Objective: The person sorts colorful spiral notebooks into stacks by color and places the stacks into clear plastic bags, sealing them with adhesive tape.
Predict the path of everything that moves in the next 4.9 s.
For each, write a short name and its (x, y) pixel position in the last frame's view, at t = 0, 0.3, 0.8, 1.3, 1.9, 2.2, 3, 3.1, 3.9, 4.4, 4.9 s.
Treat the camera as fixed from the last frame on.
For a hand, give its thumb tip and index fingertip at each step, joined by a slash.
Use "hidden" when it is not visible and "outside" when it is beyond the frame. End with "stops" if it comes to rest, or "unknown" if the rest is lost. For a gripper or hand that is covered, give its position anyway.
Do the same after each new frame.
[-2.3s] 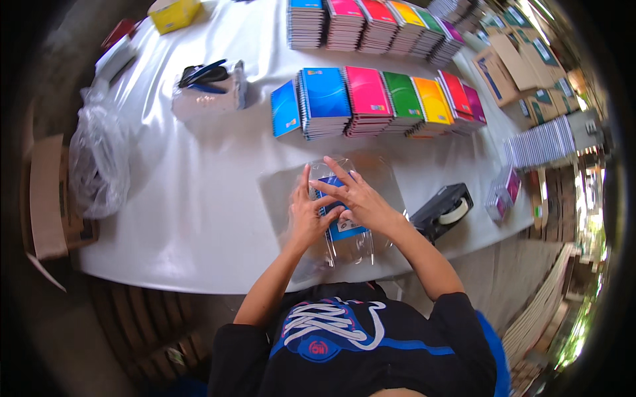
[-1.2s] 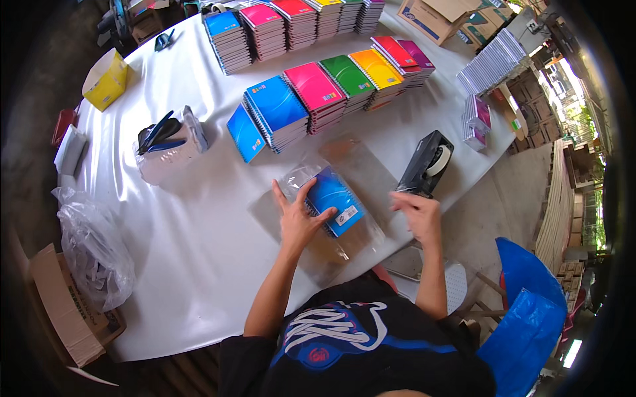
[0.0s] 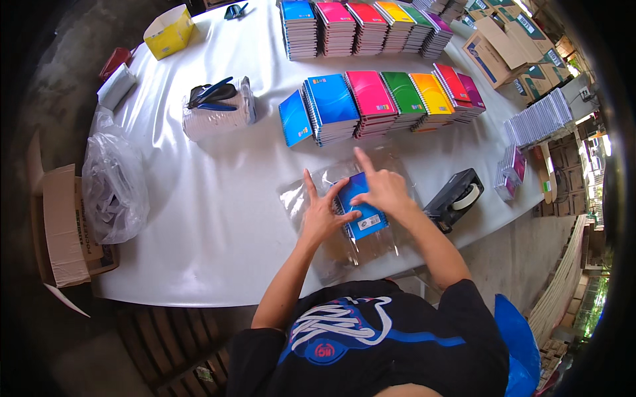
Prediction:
stack of small spiral notebooks in clear plastic wrap: (360, 206) (354, 204) (349, 213) (346, 214) (347, 211) (350, 211) (343, 208) (343, 207) (350, 208) (351, 209) (346, 207)
left hand: (356, 214)/(344, 179) (372, 217)/(315, 188) (355, 235)/(321, 198) (333, 253)/(316, 229) (324, 238)/(351, 221) (326, 247)/(349, 219) (333, 184)/(346, 173) (324, 166)/(339, 154) (324, 253)/(350, 212) (318, 248)/(350, 217) (317, 244)/(347, 221)
right hand: (356, 198)/(356, 151) (359, 212)/(367, 181) (350, 235)/(376, 170) (359, 233)/(378, 204) (361, 236)/(357, 214) (359, 237)/(371, 205) (357, 234)/(348, 218) (357, 234)/(347, 217) (462, 218)/(454, 210) (410, 225)/(405, 208) (377, 207)/(372, 152)

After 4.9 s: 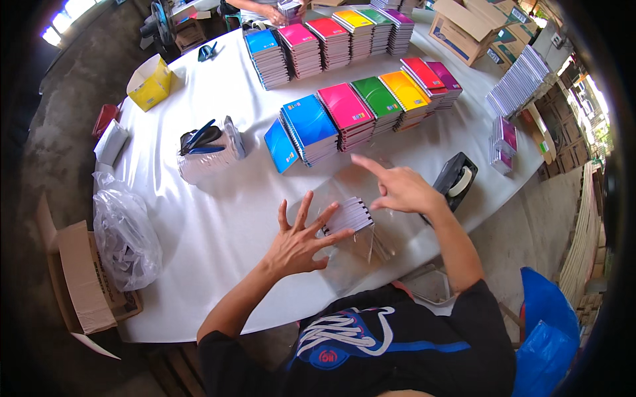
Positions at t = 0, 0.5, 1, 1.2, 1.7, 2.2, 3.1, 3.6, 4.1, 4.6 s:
stack of small spiral notebooks in clear plastic wrap: (346, 219) (343, 219) (346, 218) (345, 219) (346, 214) (348, 217) (349, 217) (352, 220) (352, 236) (346, 244)
left hand: (326, 259)/(349, 232) (354, 228)/(320, 195) (346, 237)/(336, 225) (345, 223)/(331, 209) (340, 216)/(340, 202) (343, 238)/(351, 226) (347, 237)/(347, 229) (355, 244)/(353, 218) (332, 268)/(321, 223) (360, 280)/(359, 257)
right hand: (376, 213)/(361, 162) (354, 217)/(355, 190) (363, 230)/(366, 223) (354, 217)/(355, 198) (352, 214)/(348, 205) (427, 206)/(430, 190) (413, 230)/(412, 229) (353, 234)/(359, 245) (352, 260)/(352, 225) (374, 261)/(368, 250)

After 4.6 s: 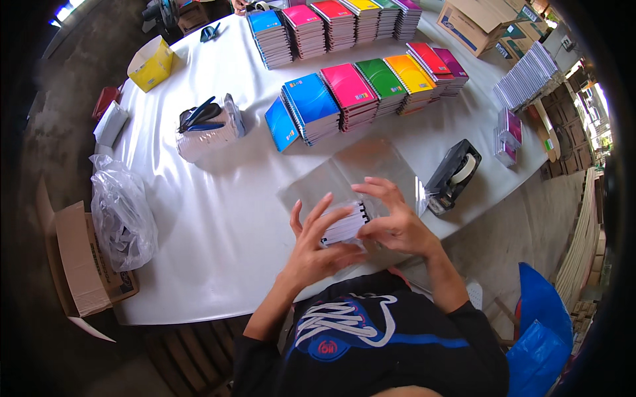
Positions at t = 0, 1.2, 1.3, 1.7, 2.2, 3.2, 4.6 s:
stack of small spiral notebooks in clear plastic wrap: (343, 224) (341, 215) (340, 214) (337, 216) (344, 212) (345, 213) (341, 209)
left hand: (356, 262)/(355, 237) (321, 246)/(345, 224) (320, 246)/(343, 225) (310, 250)/(327, 227) (312, 251)/(349, 227) (310, 248)/(356, 230) (346, 209)/(300, 171)
right hand: (371, 243)/(365, 230) (366, 263)/(352, 254) (366, 262)/(352, 253) (368, 251)/(343, 230) (458, 193)/(461, 187) (426, 210)/(425, 202) (340, 211)/(343, 159)

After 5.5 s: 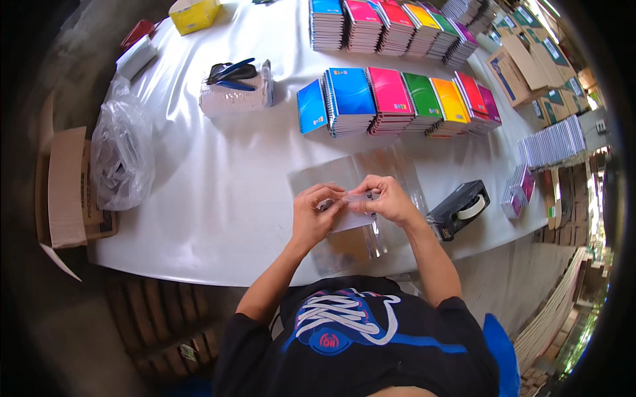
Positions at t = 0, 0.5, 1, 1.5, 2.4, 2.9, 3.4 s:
stack of small spiral notebooks in clear plastic wrap: (348, 210) (347, 217) (350, 213) (349, 212) (349, 214) (360, 209) (480, 232)
left hand: (342, 202)/(341, 196) (344, 226)/(346, 195) (339, 232)/(349, 227) (340, 232)/(349, 227) (341, 238)/(346, 227) (357, 238)/(382, 222) (405, 252)/(418, 219)
right hand: (353, 207)/(350, 191) (357, 211)/(351, 210) (458, 220)/(452, 222) (466, 228)/(457, 222) (347, 230)/(342, 244) (379, 243)/(368, 227) (500, 252)/(502, 227)

